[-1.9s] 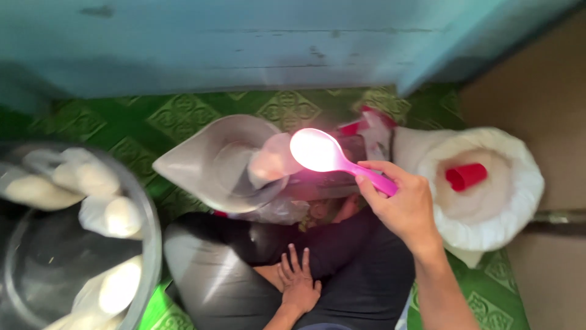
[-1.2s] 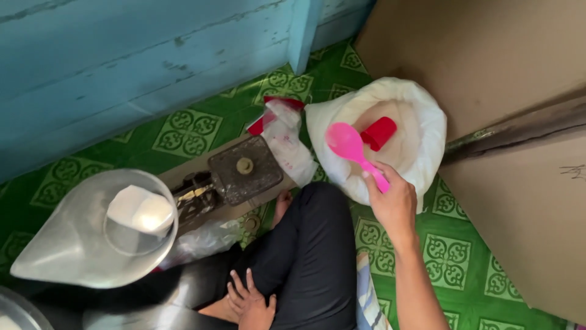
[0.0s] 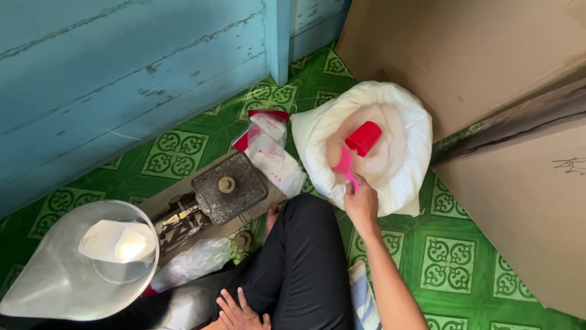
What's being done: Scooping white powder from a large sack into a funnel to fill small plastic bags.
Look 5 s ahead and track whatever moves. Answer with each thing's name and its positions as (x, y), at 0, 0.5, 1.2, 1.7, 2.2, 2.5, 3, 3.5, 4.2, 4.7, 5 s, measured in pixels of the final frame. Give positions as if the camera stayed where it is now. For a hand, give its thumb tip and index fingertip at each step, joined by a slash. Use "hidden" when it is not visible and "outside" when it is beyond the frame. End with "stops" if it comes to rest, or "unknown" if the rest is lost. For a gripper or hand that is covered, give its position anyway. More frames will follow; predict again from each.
pink plastic spoon: (346, 167) (355, 171) (349, 174) (358, 172) (362, 163) (343, 149) (192, 196) (115, 256) (82, 280) (95, 273) (97, 266)
left hand: (268, 307)/(237, 290) (268, 307)/(237, 289) (268, 310)/(237, 291) (267, 308)/(237, 290) (268, 308)/(236, 290) (269, 312)/(239, 288) (269, 310)/(238, 288) (264, 314)/(229, 296) (260, 318)/(221, 303) stops
right hand: (350, 185)/(352, 175) (363, 192)/(366, 184) (365, 195)/(359, 195) (365, 199)/(370, 188) (373, 188)/(378, 180) (362, 171)/(373, 162) (227, 208)/(228, 191) (143, 258)/(136, 239) (107, 279)/(97, 263) (116, 275)/(111, 256) (119, 271)/(115, 250)

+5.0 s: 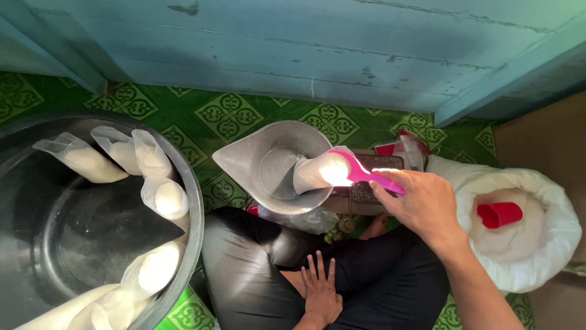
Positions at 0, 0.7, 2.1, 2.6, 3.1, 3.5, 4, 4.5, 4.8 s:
pink plastic spoon: (357, 171) (361, 171) (373, 176) (376, 174) (375, 173) (374, 172) (371, 172) (367, 173) (364, 173)
right hand: (377, 186)/(382, 170) (381, 183)/(385, 168) (390, 189)/(394, 177) (395, 186)/(398, 175) (396, 186)/(396, 173) (394, 188)/(395, 173) (390, 189)/(394, 174) (385, 189)/(387, 174) (382, 189)/(384, 175)

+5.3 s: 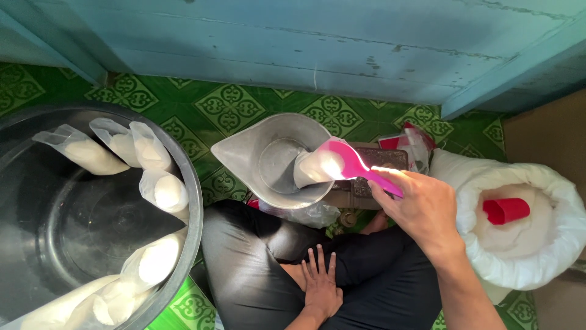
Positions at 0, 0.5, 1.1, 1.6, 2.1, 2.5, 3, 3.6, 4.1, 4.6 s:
pink plastic spoon: (358, 166) (361, 167) (363, 167) (358, 166) (356, 166) (369, 171) (428, 184) (523, 241) (504, 240) (504, 233)
left hand: (338, 287)/(330, 252) (337, 286)/(330, 252) (337, 287)/(330, 252) (336, 286)/(330, 251) (336, 286)/(329, 250) (336, 285)/(330, 251) (331, 288)/(325, 252) (323, 293)/(317, 255) (334, 290)/(324, 256) (337, 289)/(325, 256)
right hand: (378, 184)/(380, 167) (380, 183)/(382, 167) (383, 183)/(385, 168) (379, 185)/(379, 172) (380, 185)/(374, 171) (390, 193)/(396, 177) (452, 214)/(451, 207) (525, 271)/(532, 257) (501, 260)/(502, 252) (503, 254)/(506, 248)

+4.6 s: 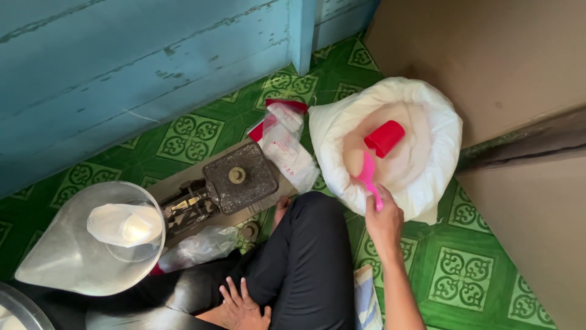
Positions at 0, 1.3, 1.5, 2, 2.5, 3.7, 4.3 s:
pink plastic spoon: (367, 175) (364, 176) (368, 177) (371, 177) (389, 167) (118, 250) (95, 263)
left hand: (271, 302)/(241, 281) (270, 301)/(241, 280) (271, 301)/(241, 280) (271, 301)/(241, 280) (268, 307)/(242, 280) (256, 317)/(218, 299) (259, 314)/(220, 297)
right hand: (371, 198)/(378, 186) (378, 201)/(369, 199) (377, 203)/(378, 195) (378, 204)/(382, 195) (402, 194)/(405, 192) (139, 262)/(154, 238) (110, 275)/(126, 249)

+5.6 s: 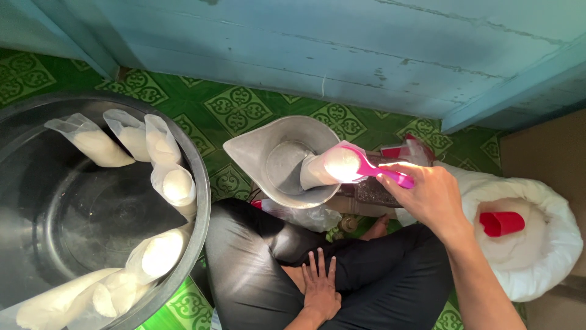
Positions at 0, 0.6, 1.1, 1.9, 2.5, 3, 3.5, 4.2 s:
pink plastic spoon: (365, 167) (366, 166) (367, 166) (369, 167) (374, 165) (379, 166) (382, 166) (384, 168)
right hand: (384, 179)/(387, 166) (384, 175)/(390, 165) (385, 179)/(391, 165) (387, 180)/(396, 167) (391, 179)/(402, 168) (397, 179)/(406, 167) (402, 181)/(408, 169) (406, 182)/(411, 170)

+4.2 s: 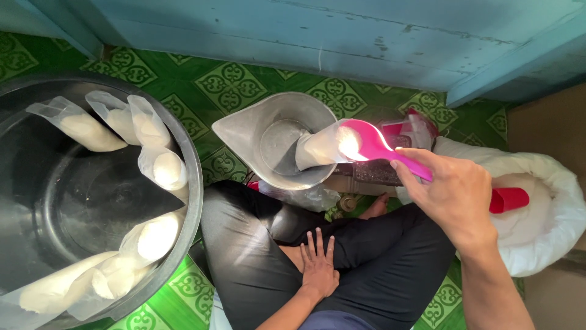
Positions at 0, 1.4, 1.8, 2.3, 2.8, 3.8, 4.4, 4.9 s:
pink plastic spoon: (379, 148) (369, 144) (359, 149) (355, 146) (393, 146) (520, 228) (498, 215) (507, 221)
right hand: (403, 162)/(409, 149) (396, 159)/(392, 149) (384, 167)/(377, 149) (376, 164)/(370, 146) (415, 168)/(420, 151) (519, 253)/(524, 241) (494, 233)/(495, 226) (504, 245)/(508, 236)

